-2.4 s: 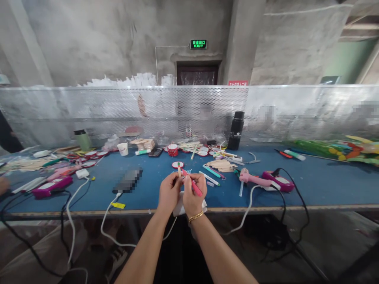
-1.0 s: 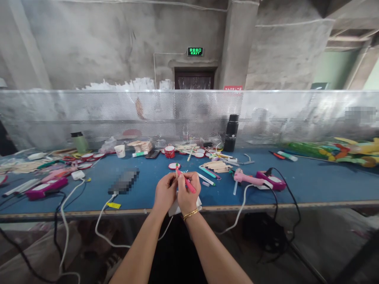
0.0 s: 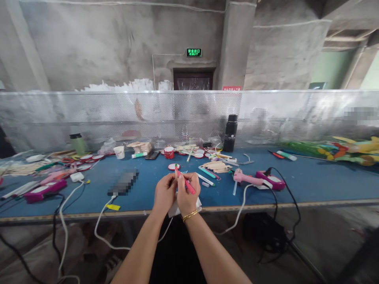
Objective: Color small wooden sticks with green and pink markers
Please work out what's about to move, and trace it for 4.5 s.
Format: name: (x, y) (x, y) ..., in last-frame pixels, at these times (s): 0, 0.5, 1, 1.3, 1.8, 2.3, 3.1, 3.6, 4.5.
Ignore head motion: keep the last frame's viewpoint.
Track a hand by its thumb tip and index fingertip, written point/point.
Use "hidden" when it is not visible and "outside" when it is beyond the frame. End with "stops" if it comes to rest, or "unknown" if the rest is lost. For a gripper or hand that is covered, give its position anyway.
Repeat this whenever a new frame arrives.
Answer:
right hand: (183, 175)/(182, 179) (182, 176)/(182, 179) (183, 176)/(182, 179) (183, 174)/(182, 177) (177, 173)/(182, 170) (178, 173)/(183, 170) (189, 172)/(181, 170) (184, 174)/(183, 179) (183, 174)/(183, 176)

